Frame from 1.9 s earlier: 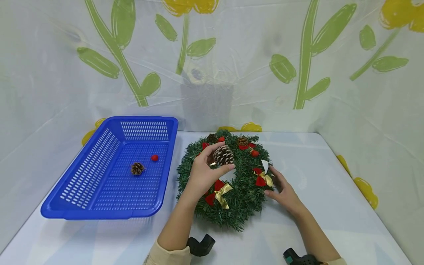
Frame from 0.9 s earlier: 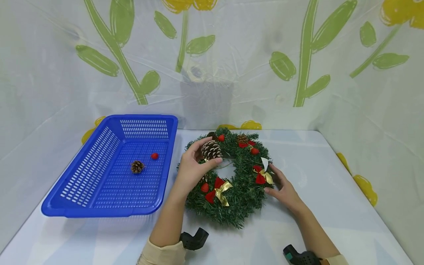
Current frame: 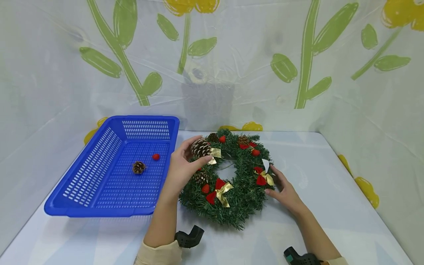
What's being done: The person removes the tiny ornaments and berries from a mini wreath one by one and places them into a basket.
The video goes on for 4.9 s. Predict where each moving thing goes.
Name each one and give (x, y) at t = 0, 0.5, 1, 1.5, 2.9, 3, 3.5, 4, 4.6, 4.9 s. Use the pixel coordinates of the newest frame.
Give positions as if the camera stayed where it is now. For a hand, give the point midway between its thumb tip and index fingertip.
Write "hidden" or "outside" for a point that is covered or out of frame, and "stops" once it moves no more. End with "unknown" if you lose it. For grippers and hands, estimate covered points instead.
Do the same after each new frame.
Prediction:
large white-tipped pine cone: (201, 149) (195, 148) (186, 146) (178, 144) (153, 155) (152, 157) (147, 164) (151, 174) (149, 172) (149, 177)
left hand: (205, 146) (199, 144) (190, 142) (181, 141) (155, 152) (153, 154) (148, 163) (151, 174) (151, 171) (150, 176)

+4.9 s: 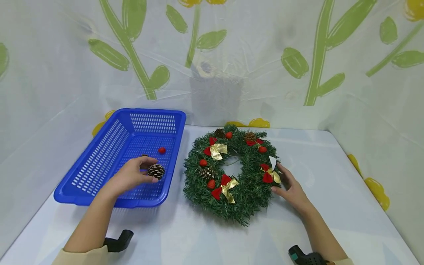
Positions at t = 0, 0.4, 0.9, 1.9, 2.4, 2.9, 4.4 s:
large white-tipped pine cone: (156, 172) (151, 175) (143, 177) (145, 144) (145, 142) hidden (143, 142)
left hand: (157, 170) (153, 177) (144, 178) (143, 145) (143, 142) unknown

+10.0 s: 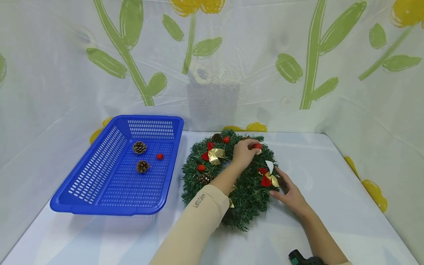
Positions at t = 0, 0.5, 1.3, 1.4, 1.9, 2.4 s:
small red berry: (258, 146) (257, 140) (236, 125) (234, 124) (218, 115) (198, 110)
left hand: (260, 146) (258, 139) (238, 124) (236, 123) (218, 115) (199, 110)

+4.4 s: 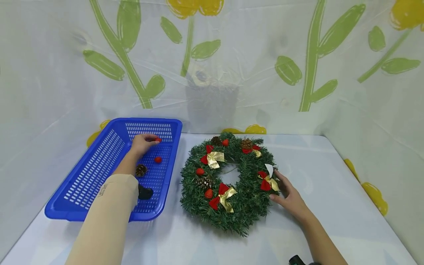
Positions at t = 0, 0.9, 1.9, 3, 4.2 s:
left hand: (156, 140) (157, 147) (155, 138) (163, 117) (201, 107)

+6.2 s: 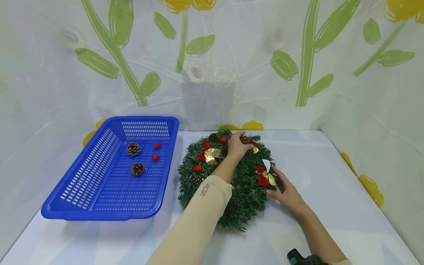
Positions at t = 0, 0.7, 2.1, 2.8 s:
small brown pine cone: (244, 139) (243, 136) (221, 115) (195, 104)
left hand: (248, 138) (247, 134) (225, 112) (201, 102)

